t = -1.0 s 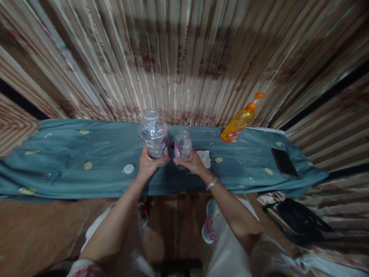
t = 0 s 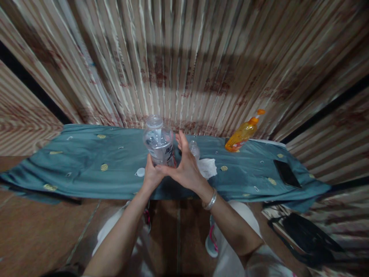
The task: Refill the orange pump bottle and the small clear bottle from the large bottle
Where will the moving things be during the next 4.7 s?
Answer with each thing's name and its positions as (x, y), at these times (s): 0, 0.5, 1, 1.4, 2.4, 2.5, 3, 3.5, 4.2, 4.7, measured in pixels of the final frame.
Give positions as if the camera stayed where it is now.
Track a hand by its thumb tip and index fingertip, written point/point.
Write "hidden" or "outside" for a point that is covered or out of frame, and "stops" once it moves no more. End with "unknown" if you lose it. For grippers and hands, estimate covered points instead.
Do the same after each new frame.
small clear bottle with pink label: (194, 151) (194, 151) (194, 151) (196, 153) (217, 150) (216, 150) (211, 150) stops
large clear bottle with orange-striped label: (160, 143) (168, 136) (155, 138) (165, 140) (178, 145) (177, 146) (172, 147) (171, 148) (168, 146) (169, 145)
left hand: (170, 165)/(158, 154) (141, 150)/(155, 150) (137, 151)/(155, 150) (148, 149)/(158, 148) (161, 150)/(162, 148) (160, 151)/(160, 148) (154, 150)/(154, 147) (156, 148)/(156, 146) (154, 145)/(153, 143) (155, 145)/(153, 143)
right hand: (153, 170)/(178, 130) (157, 138)/(172, 125) (187, 155)/(212, 131) (189, 156)/(194, 151) (208, 158)/(214, 150) (207, 157)/(214, 149) (203, 157)/(212, 148) stops

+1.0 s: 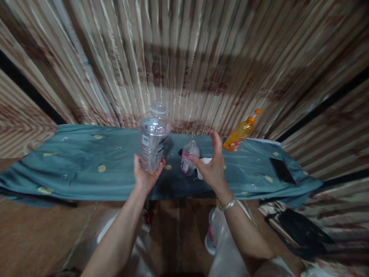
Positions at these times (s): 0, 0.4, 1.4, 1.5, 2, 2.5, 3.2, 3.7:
small clear bottle with pink label: (190, 157) (195, 153) (216, 150) (215, 149) (210, 149) stops
large clear bottle with orange-striped label: (154, 138) (163, 140) (176, 145) (176, 146) (171, 147) (170, 148) (167, 146) (168, 145)
left hand: (136, 152)/(154, 151) (147, 150)/(157, 149) (160, 151)/(161, 148) (159, 151)/(159, 148) (153, 150)/(153, 147) (155, 149)/(155, 146) (153, 145)/(152, 143) (155, 145)/(152, 144)
right hand: (186, 155)/(211, 130) (188, 155)/(193, 151) (207, 157)/(213, 149) (206, 157)/(213, 148) (202, 157)/(210, 148) stops

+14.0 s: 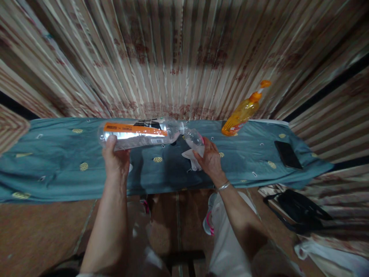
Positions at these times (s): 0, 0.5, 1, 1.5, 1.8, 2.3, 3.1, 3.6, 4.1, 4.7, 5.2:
left hand: (116, 134)/(116, 132) (115, 134)/(117, 131) (115, 134)/(119, 133) (115, 134)/(120, 134) (116, 132)/(121, 132) (113, 135)/(122, 134) (114, 133)/(122, 133) (113, 132)/(122, 131) (111, 132)/(121, 128) (112, 131)/(123, 129) (111, 131)/(125, 130)

